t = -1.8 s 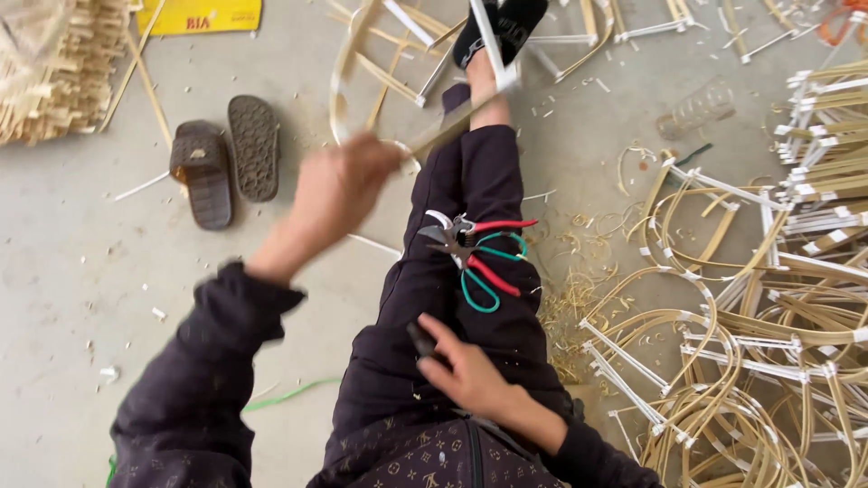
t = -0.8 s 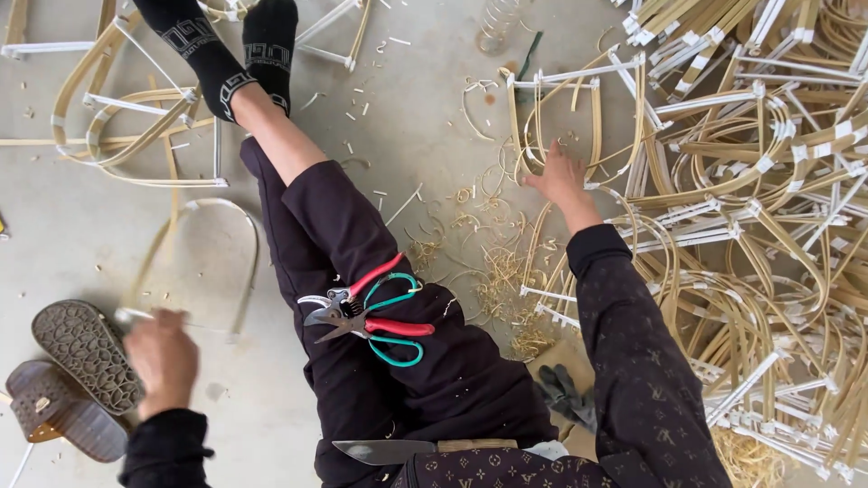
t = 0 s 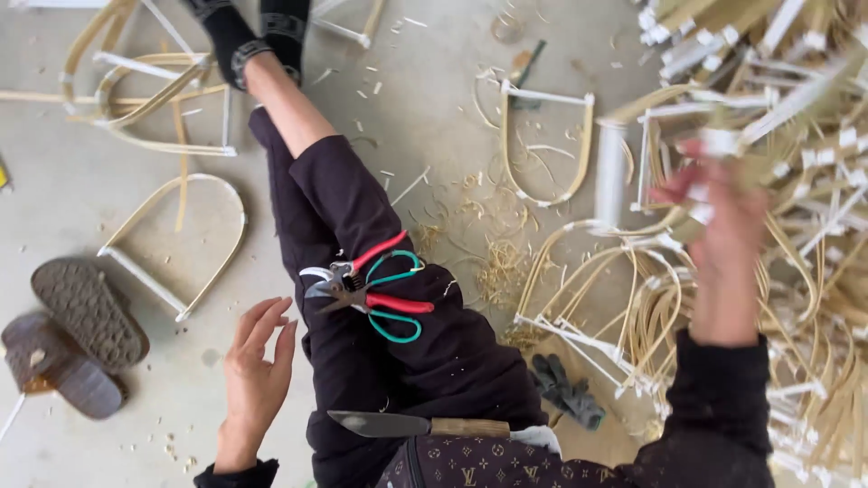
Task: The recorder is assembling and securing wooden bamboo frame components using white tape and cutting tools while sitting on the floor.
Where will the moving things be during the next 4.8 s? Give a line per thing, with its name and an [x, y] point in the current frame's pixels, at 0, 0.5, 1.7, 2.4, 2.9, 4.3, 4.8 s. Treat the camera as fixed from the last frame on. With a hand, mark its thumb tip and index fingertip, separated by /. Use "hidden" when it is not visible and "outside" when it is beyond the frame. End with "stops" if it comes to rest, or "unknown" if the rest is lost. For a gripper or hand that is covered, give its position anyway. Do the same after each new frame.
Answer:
double-strip D-shaped bamboo frame: [719, 136] [444, 254] [421, 329] outside outside outside outside
taped D-shaped bamboo frame: [651, 149] [401, 271] [550, 217] stops
red-handled pruning shears: [355, 285] [355, 285] [355, 285] [355, 285] [355, 285] [331, 283] [391, 324]
left hand: [290, 319]/[288, 293] [315, 281]/[370, 261] [375, 432]/[409, 400] [368, 358]/[385, 339] [412, 427]/[428, 419] [318, 394]/[329, 370] [331, 382]/[346, 354]
right hand: [715, 160]/[693, 150] [441, 395]/[421, 380] [467, 282]/[462, 258] [405, 382]/[401, 369] [428, 421]/[447, 422] [387, 307]/[346, 255] [414, 321]/[411, 298]

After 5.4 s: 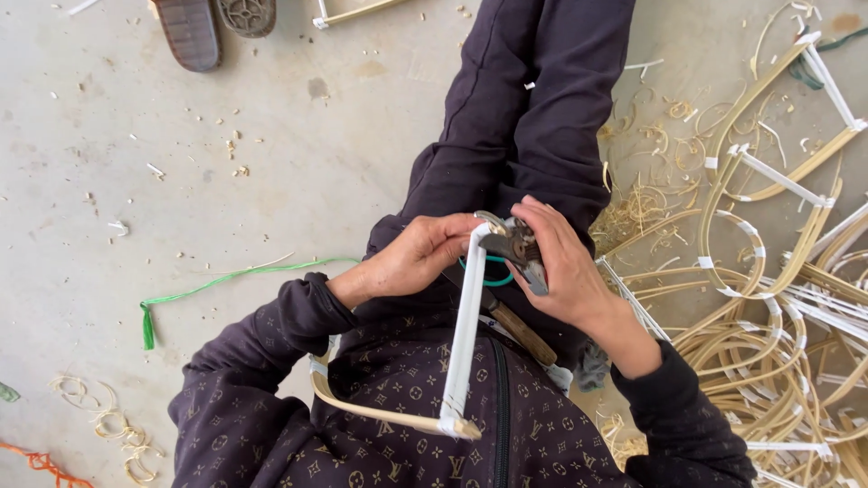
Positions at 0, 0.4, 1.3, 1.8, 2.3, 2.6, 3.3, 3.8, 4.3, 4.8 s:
double-strip D-shaped bamboo frame: [414, 339] [412, 295] [451, 286] [426, 333] [415, 329] [408, 328] [429, 262] [408, 265] [411, 289] [407, 232]
red-handled pruning shears: [518, 247] [524, 199] [544, 184] [608, 235] [523, 239] [525, 238] [529, 182] [528, 184] [519, 206] [548, 152]
left hand: [474, 243]/[499, 229] [472, 206]/[498, 196] [506, 177]/[523, 148] [479, 218]/[509, 202] [475, 226]/[498, 201] [474, 228]/[498, 205] [482, 180]/[510, 158] [479, 179]/[506, 163] [472, 194]/[499, 169] [419, 130]/[441, 99]
right hand: [513, 261]/[521, 203] [517, 212]/[523, 191] [494, 210]/[493, 206] [573, 225]/[598, 182] [522, 259]/[530, 202] [519, 248]/[530, 201] [524, 193]/[533, 180] [521, 213]/[531, 175] [515, 226]/[526, 182] [524, 183]/[556, 149]

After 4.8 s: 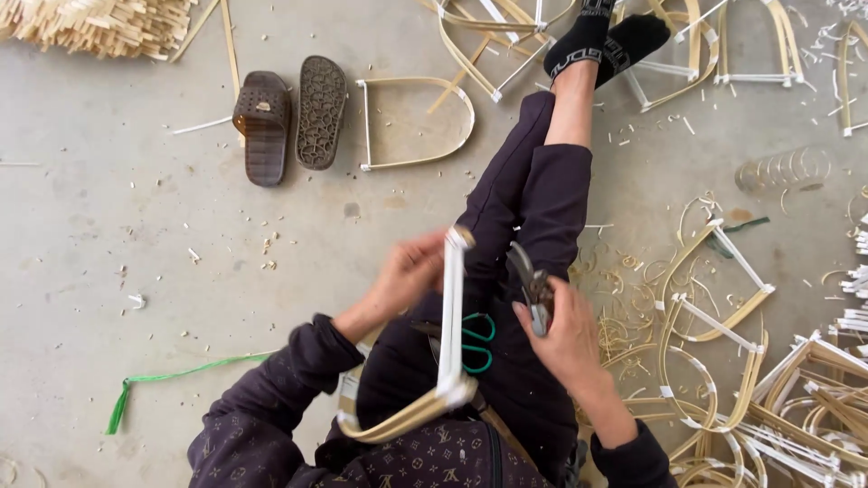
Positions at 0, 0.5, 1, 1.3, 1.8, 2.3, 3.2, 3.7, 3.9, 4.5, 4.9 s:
taped D-shaped bamboo frame: [491, 19] [491, 19] [491, 19] [491, 19] [491, 19] [491, 19] outside outside [471, 11] [424, 72] [424, 72]
double-strip D-shaped bamboo frame: [414, 339] [502, 242] [571, 241] [537, 259] [505, 249] outside [649, 38] stops
red-handled pruning shears: [534, 289] [506, 272] stops
left hand: [448, 252]/[465, 235] [434, 227]/[436, 165] [472, 310]/[495, 272] [478, 263]/[484, 211] [436, 241]/[443, 213] [437, 141]/[437, 123] outside outside [470, 9]/[477, 9] [505, 45]/[505, 14] [495, 28]/[502, 24]
right hand: [519, 305]/[543, 283] [542, 276]/[537, 253] [590, 274]/[581, 249] [551, 374]/[581, 316] [532, 295]/[537, 263] [679, 65]/[680, 51] [539, 137]/[536, 129] [546, 140]/[541, 132] [544, 146]/[540, 138] [547, 140]/[543, 131] [555, 137]/[551, 127]

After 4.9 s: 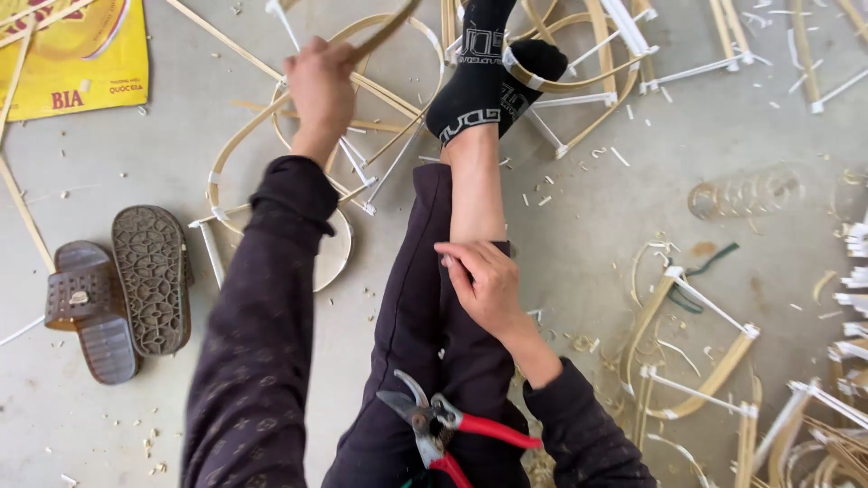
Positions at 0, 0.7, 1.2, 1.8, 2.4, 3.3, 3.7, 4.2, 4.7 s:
D-shaped bamboo frame with white crossbar: [346, 24] hidden outside outside outside outside outside outside outside
left hand: [349, 65]/[357, 56] outside outside outside outside outside outside outside outside
right hand: [449, 252]/[440, 243] [472, 435]/[452, 396] outside outside outside outside outside outside outside

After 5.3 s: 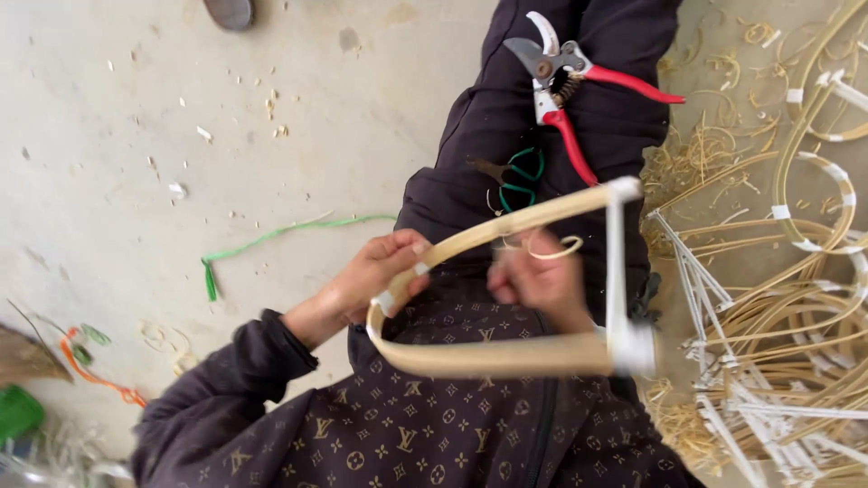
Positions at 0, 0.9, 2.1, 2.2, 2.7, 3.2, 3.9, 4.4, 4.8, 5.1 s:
D-shaped bamboo frame with white crossbar: [515, 291] [510, 293] [565, 292] [571, 312] [569, 332] [510, 342] [505, 341] [516, 350] [578, 334] [531, 358]
wooden-handled knife: [522, 271] [484, 272] [500, 261] [491, 266] [506, 269] [528, 258] [532, 260] [556, 252] [507, 256] [502, 273]
left hand: [421, 244]/[429, 256] [426, 248]/[434, 262] [462, 236]/[479, 237] [467, 242]/[486, 239] [461, 257]/[483, 260] [420, 267]/[439, 276] [406, 280]/[428, 279] [446, 257]/[469, 261] [481, 229]/[487, 252] [457, 258]/[467, 276]
right hand: [523, 256]/[512, 231] [483, 264]/[472, 241] [499, 262]/[506, 223] [489, 267]/[495, 227] [506, 270]/[514, 223] [516, 273]/[519, 220] [524, 256]/[515, 235] [549, 259]/[542, 244] [504, 270]/[516, 224] [503, 279]/[504, 252]

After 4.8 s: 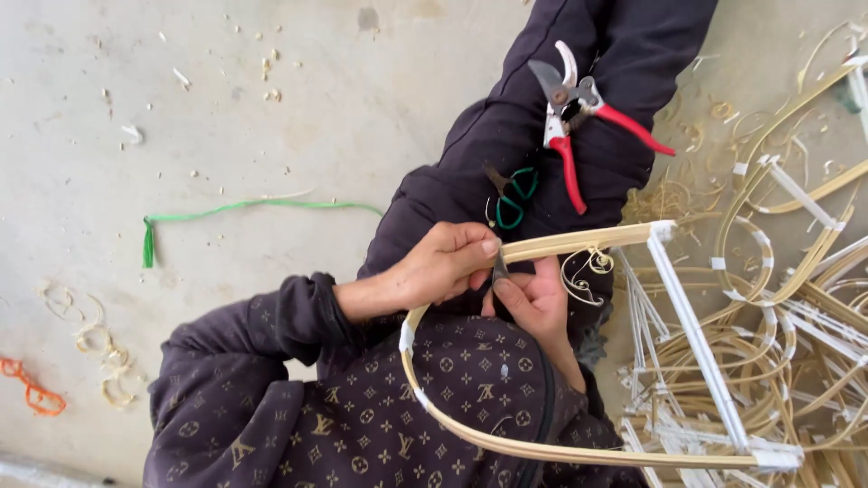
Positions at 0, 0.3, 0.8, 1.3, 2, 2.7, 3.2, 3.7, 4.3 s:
D-shaped bamboo frame with white crossbar: [570, 352] [521, 371] [491, 350] [481, 372] [470, 370] [435, 367] [459, 303] [481, 231] [449, 108]
wooden-handled knife: [500, 274] [490, 289] [528, 278] [492, 293] [476, 291] [506, 288] hidden hidden [612, 163]
left hand: [491, 243]/[491, 265] [461, 267]/[466, 286] [465, 264]/[472, 278] [462, 273]/[466, 291] [448, 271]/[450, 286] [419, 276]/[423, 294] [433, 262]/[432, 275] [431, 212]/[441, 224] [487, 164]/[501, 185]
right hand: [500, 286]/[514, 245] [494, 294]/[495, 269] [525, 284]/[526, 257] [499, 303]/[507, 266] [483, 296]/[485, 260] [509, 299]/[506, 274] [504, 278]/[526, 233] [501, 219]/[509, 175] [606, 178]/[627, 136]

